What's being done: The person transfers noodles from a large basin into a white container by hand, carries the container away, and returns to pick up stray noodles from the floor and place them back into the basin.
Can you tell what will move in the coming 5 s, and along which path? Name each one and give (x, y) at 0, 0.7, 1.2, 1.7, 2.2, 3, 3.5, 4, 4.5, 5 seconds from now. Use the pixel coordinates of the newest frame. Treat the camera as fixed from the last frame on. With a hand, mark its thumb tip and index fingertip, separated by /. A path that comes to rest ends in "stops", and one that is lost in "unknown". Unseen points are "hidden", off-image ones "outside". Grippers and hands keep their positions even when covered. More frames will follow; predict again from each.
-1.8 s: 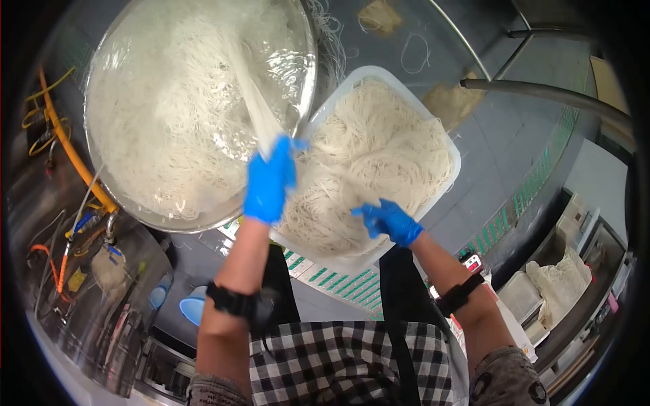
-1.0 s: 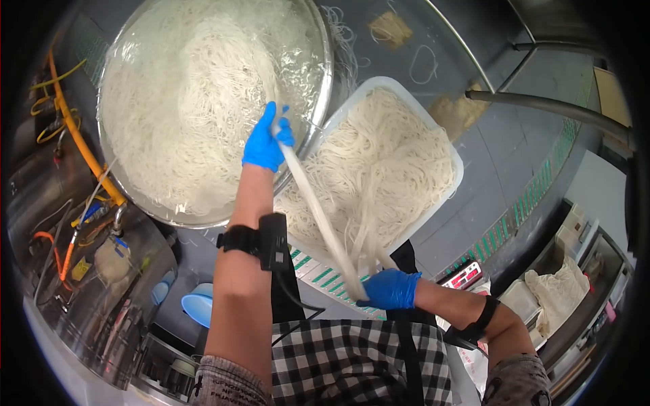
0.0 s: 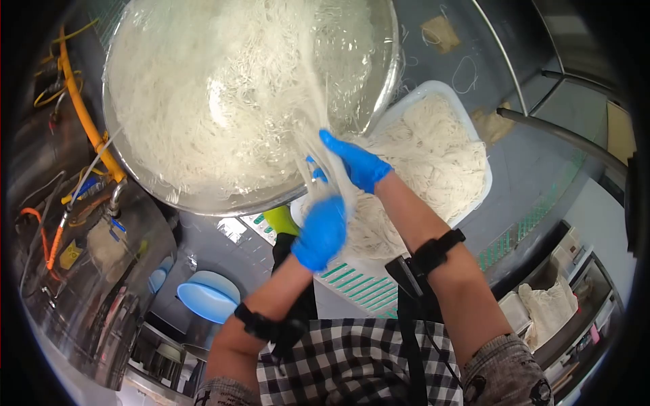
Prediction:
bunch of long white noodles: (327, 167) (403, 196) (396, 191) (379, 193) (366, 185) (390, 186) (358, 149) (351, 157) (344, 121) (334, 168)
left hand: (342, 214)/(340, 203) (351, 65)/(367, 77) (414, 250)/(412, 241) (383, 277)/(386, 268) (355, 74)/(346, 79) (408, 280)/(406, 275) (346, 203)/(363, 198) (380, 228)/(391, 230) (378, 225)/(389, 228) (362, 217)/(375, 212)
right hand: (323, 140)/(314, 147) (432, 267)/(427, 252) (449, 148)/(456, 136) (399, 221)/(388, 220) (392, 258)/(390, 245) (311, 32)/(316, 34) (380, 234)/(377, 224) (360, 124)/(362, 103) (331, 99)/(338, 100) (378, 209)/(371, 201)

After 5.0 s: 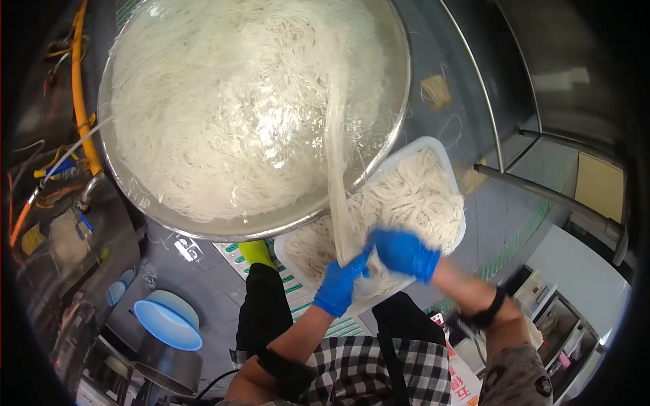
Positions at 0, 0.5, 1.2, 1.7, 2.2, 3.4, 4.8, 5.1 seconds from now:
bunch of long white noodles: (339, 208) (336, 207) (338, 164) (393, 218) (415, 229) (361, 172) (376, 193) (385, 226)
left hand: (365, 258)/(375, 255) (371, 274)/(376, 279) (386, 281)/(386, 267) (428, 305)/(427, 297) (373, 271)/(368, 259) (373, 184)/(353, 173) (378, 292)/(379, 283) (358, 147)/(371, 156)
right hand: (377, 252)/(370, 243) (279, 66)/(283, 43) (246, 161)/(232, 131) (348, 111)/(341, 118) (443, 272)/(436, 263) (348, 197)/(346, 191) (365, 166)/(358, 160) (416, 306)/(414, 299)

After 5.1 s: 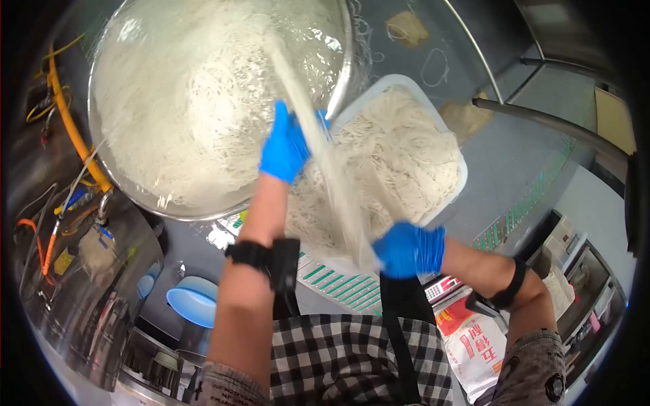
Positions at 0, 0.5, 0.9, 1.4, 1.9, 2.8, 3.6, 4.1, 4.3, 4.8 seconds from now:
bunch of long white noodles: (330, 178) (346, 151) (327, 184) (321, 143) (340, 194) (354, 185) (335, 190) (353, 192) (333, 179) (307, 146)
left hand: (284, 106)/(311, 110) (383, 201)/(387, 196) (303, 177)/(313, 173) (333, 150)/(340, 144) (330, 242)/(335, 232) (381, 261)/(379, 258) (310, 88)/(320, 93) (369, 252)/(377, 245) (352, 268)/(356, 261) (300, 109)/(303, 107)
right hand: (384, 263)/(383, 255) (390, 159)/(382, 144) (340, 251)/(333, 239) (409, 204)/(388, 207) (361, 265)/(342, 249) (399, 130)/(411, 109) (380, 276)/(376, 270) (343, 136)/(323, 141) (333, 204)/(322, 194) (391, 221)/(374, 218)

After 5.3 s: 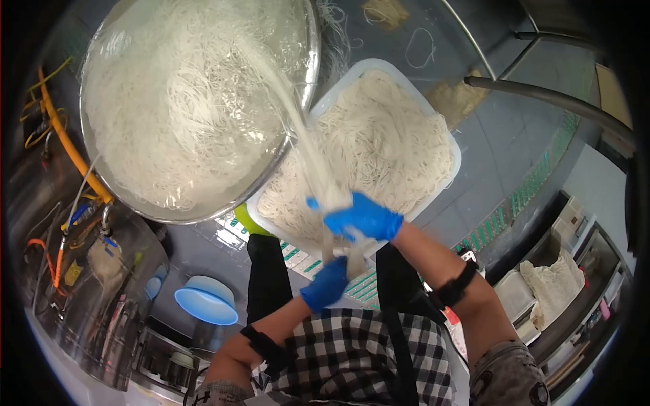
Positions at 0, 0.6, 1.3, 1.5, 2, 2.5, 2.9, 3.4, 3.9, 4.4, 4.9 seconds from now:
bunch of long white noodles: (323, 183) (300, 172) (295, 148) (294, 136) (297, 148) (319, 183) (328, 208) (336, 120) (348, 173) (360, 191) (303, 155)
left hand: (347, 274)/(354, 263) (274, 108)/(260, 110) (271, 83)/(275, 85) (277, 72)/(284, 73) (285, 83)/(302, 84) (351, 286)/(357, 278) (261, 73)/(277, 40) (273, 125)/(274, 117) (388, 220)/(385, 219) (403, 268)/(400, 260) (364, 237)/(372, 233)
right hand: (328, 221)/(314, 203) (349, 252)/(353, 243) (325, 120)/(339, 94) (309, 79)/(321, 55) (307, 196)/(304, 199) (318, 230)/(309, 225) (386, 312)/(365, 309) (409, 181)/(398, 176) (457, 166)/(452, 162) (385, 174)/(388, 143) (285, 133)/(294, 118)

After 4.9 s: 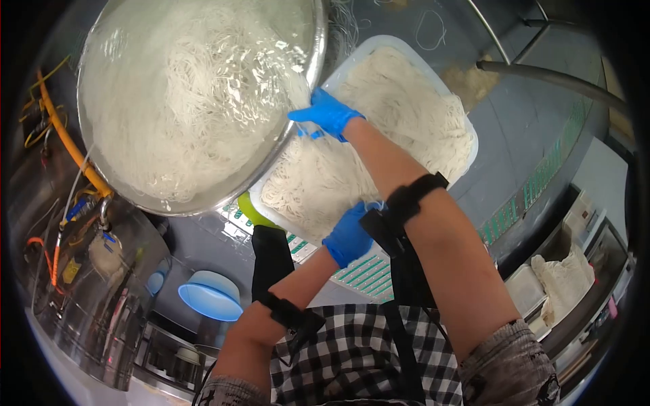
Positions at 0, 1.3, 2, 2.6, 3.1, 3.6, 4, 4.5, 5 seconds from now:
bunch of long white noodles: (310, 137) (344, 188) (308, 158) (329, 192) (319, 203) (318, 190) (305, 155) (320, 142) (324, 146)
left hand: (377, 228)/(386, 222) (374, 265)/(376, 259) (266, 96)/(287, 97) (356, 256)/(359, 253) (346, 264)/(348, 257) (301, 170)/(315, 163) (264, 81)/(283, 80) (349, 242)/(347, 224) (298, 99)/(299, 89)
right hand: (289, 112)/(300, 98) (352, 168)/(335, 177) (388, 210)/(377, 211) (395, 195)/(399, 176) (334, 212)/(325, 201) (360, 261)/(335, 251) (392, 277)/(373, 278) (333, 185)/(317, 176) (426, 293)/(397, 284)

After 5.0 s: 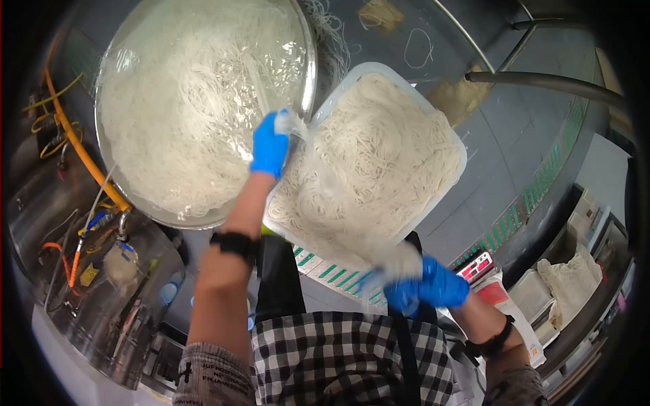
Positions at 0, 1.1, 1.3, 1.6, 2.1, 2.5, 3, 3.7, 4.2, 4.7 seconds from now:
bunch of long white noodles: (315, 167) (354, 138) (354, 138) (311, 116) (317, 199) (331, 182) (303, 180) (337, 225) (353, 206) (353, 206)
left hand: (293, 128)/(294, 119) (308, 235)/(305, 218) (299, 229)/(296, 213) (284, 196)/(283, 183) (251, 112)/(271, 112) (349, 271)/(354, 259) (255, 139)/(275, 134) (286, 174)/(312, 170) (245, 205)/(255, 195) (289, 250)/(289, 243)
right hand: (396, 286)/(372, 279) (436, 169)/(433, 151) (424, 142)/(419, 128) (303, 114)/(306, 109) (365, 267)/(364, 269) (337, 184)/(319, 189) (385, 225)/(379, 237) (355, 288)/(352, 288) (430, 170)/(419, 178) (379, 255)/(379, 238)

